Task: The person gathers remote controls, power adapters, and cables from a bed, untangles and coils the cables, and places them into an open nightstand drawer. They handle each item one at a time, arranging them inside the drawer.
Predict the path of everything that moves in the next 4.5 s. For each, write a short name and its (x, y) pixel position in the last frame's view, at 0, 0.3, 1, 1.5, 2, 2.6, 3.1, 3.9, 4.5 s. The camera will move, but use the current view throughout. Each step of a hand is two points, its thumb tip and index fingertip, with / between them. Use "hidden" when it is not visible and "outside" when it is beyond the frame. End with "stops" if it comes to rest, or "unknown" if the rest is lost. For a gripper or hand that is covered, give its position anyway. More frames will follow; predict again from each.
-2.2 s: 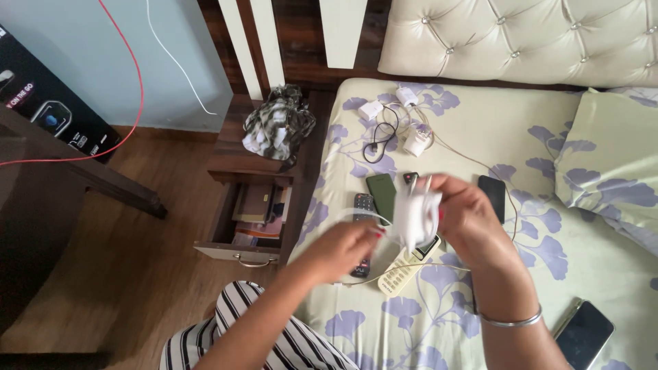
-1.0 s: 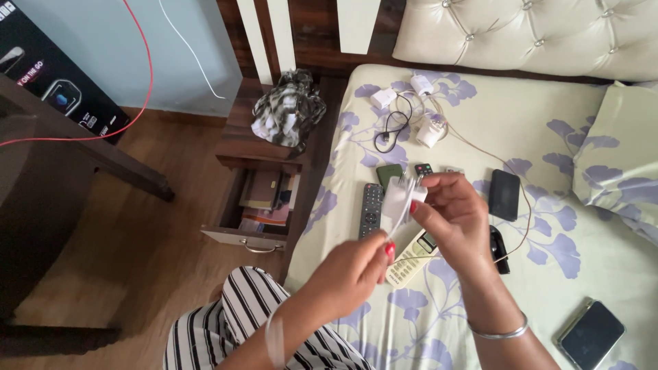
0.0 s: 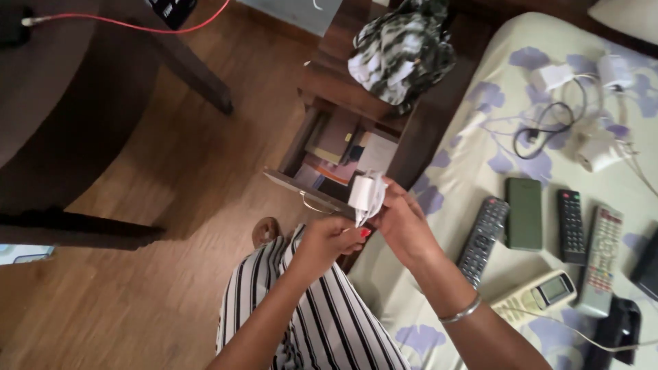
white charger with white cable: (366, 194) (334, 176) hidden hidden (362, 197) (362, 197) hidden hidden hidden
white charger with beige cable: (614, 70) (614, 70) (614, 70) (614, 70) (614, 70) (614, 70) outside (570, 204) outside
left hand: (364, 233)/(356, 244) (354, 197)/(338, 185) (331, 194)/(331, 192) (346, 198)/(341, 183) (457, 247)/(457, 217) (459, 207)/(472, 185) (453, 214)/(467, 192) (591, 226)/(594, 208) (649, 337)/(647, 289)
right hand: (386, 193)/(373, 178) (341, 156)/(328, 165) (350, 207)/(358, 200) (341, 187)/(336, 178) (531, 220)/(526, 214) (606, 103)/(603, 100) outside (603, 278)/(586, 256) outside

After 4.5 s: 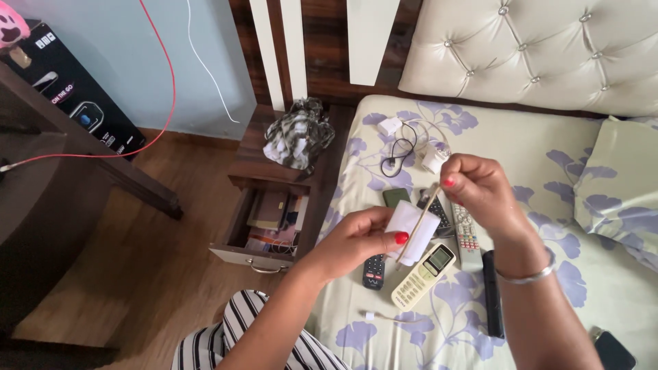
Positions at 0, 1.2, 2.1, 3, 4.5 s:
white charger with beige cable: (412, 231) (387, 202) (386, 187) (401, 217) (394, 226)
left hand: (399, 239)/(407, 221) (389, 218)/(382, 197) (390, 202)/(383, 180) (391, 234)/(398, 210) (388, 236)/(398, 215)
right hand: (438, 185)/(436, 193) (398, 241)/(399, 243) (394, 240)/(379, 244) (417, 219)/(404, 227) (433, 224)/(426, 219)

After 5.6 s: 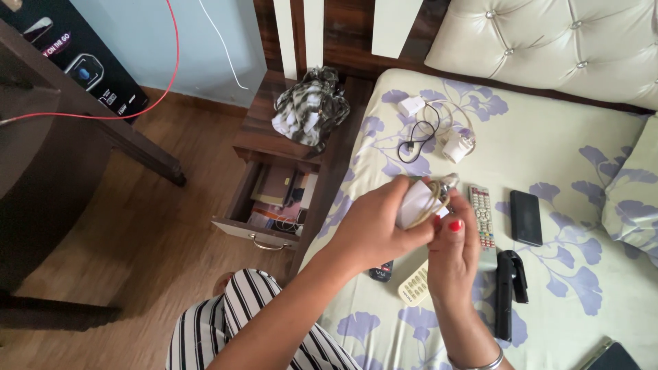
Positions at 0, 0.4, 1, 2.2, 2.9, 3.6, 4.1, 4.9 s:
white charger with beige cable: (421, 203) (420, 207) (422, 198) (384, 194) (367, 186) (306, 206) (321, 197) (290, 191)
left hand: (432, 226)/(417, 192) (433, 232)/(425, 191) (419, 212)/(419, 169) (396, 194)/(386, 181) (343, 184)/(334, 168) (277, 218)/(269, 216) (273, 255)/(271, 222) (277, 260)/(272, 223)
right hand: (451, 219)/(446, 194) (440, 200)/(430, 183) (454, 192)/(431, 186) (391, 216)/(376, 196) (373, 199)/(368, 187) (304, 209)/(308, 211) (322, 198)/(325, 202) (292, 198)/(296, 200)

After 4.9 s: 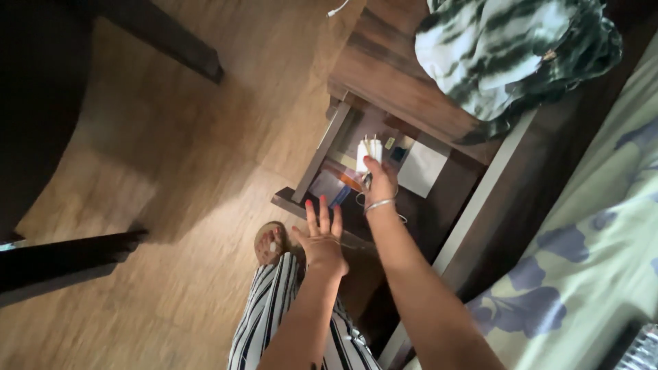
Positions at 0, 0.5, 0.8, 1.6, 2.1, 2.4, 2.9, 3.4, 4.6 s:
white charger with beige cable: (368, 156) (329, 185) (335, 210) stops
small white power adapter: outside outside outside outside outside outside (445, 218) (400, 185) (399, 191)
left hand: (341, 269)/(335, 206) (341, 267)/(337, 205) (341, 266)/(336, 204) (556, 309)/(582, 267) (537, 259)/(534, 236) (529, 262)/(528, 235) (422, 259)/(427, 247) (349, 266)/(353, 215) (572, 306)/(598, 275)
right hand: (365, 160)/(368, 160) (332, 191)/(332, 185) (334, 186)/(330, 167) (645, 313)/(648, 303) outside (656, 112)/outside (421, 227)/(443, 182) (382, 187)/(408, 181) outside

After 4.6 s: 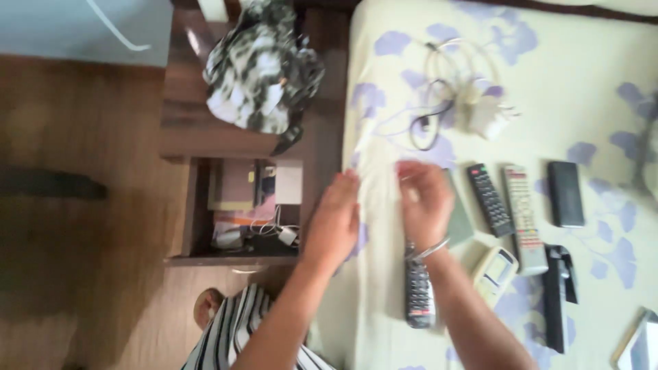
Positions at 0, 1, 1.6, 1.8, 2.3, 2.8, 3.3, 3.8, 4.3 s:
round white plug-in device: (489, 117) (435, 194) (329, 259) (310, 260) (267, 191) (289, 161) hidden hidden hidden
left hand: (351, 204)/(350, 176) (354, 162)/(357, 158) (300, 203)/(310, 196) (288, 209)/(295, 202) (238, 219)/(233, 208) (236, 230)/(227, 226) (227, 226)/(220, 223) (242, 231)/(220, 221) (388, 232)/(393, 206)
right hand: (397, 178)/(402, 165) (415, 204)/(429, 165) (323, 257)/(338, 208) (310, 257)/(318, 212) (265, 199)/(286, 176) (286, 166)/(310, 154) (311, 136)/(316, 136) (278, 179)/(302, 168) (428, 200)/(431, 181)

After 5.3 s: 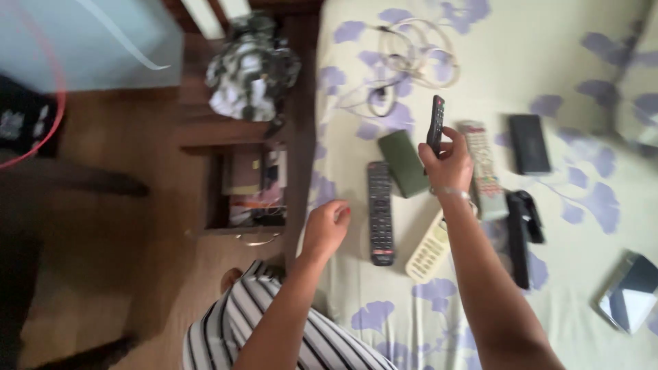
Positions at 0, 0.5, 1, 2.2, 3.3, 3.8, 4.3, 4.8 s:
small black remote: (436, 123) (268, 193) (311, 163) (290, 170) (272, 167) (276, 156) (260, 168) (260, 168)
long black remote: (380, 213) (380, 213) (380, 213) (380, 213) (380, 213) (380, 213) (380, 213) (355, 219)
left hand: (345, 208)/(343, 201) (231, 223)/(231, 218) (248, 226)/(239, 209) (246, 226)/(242, 210) (249, 228)/(246, 211) (250, 229)/(246, 212) (253, 214)/(253, 206) (362, 242)/(345, 229)
right hand: (415, 152)/(434, 136) (255, 211)/(276, 199) (298, 179)/(310, 177) (287, 133)/(297, 124) (275, 186)/(274, 179) (276, 171)/(274, 168) (232, 203)/(225, 204) (413, 245)/(417, 240)

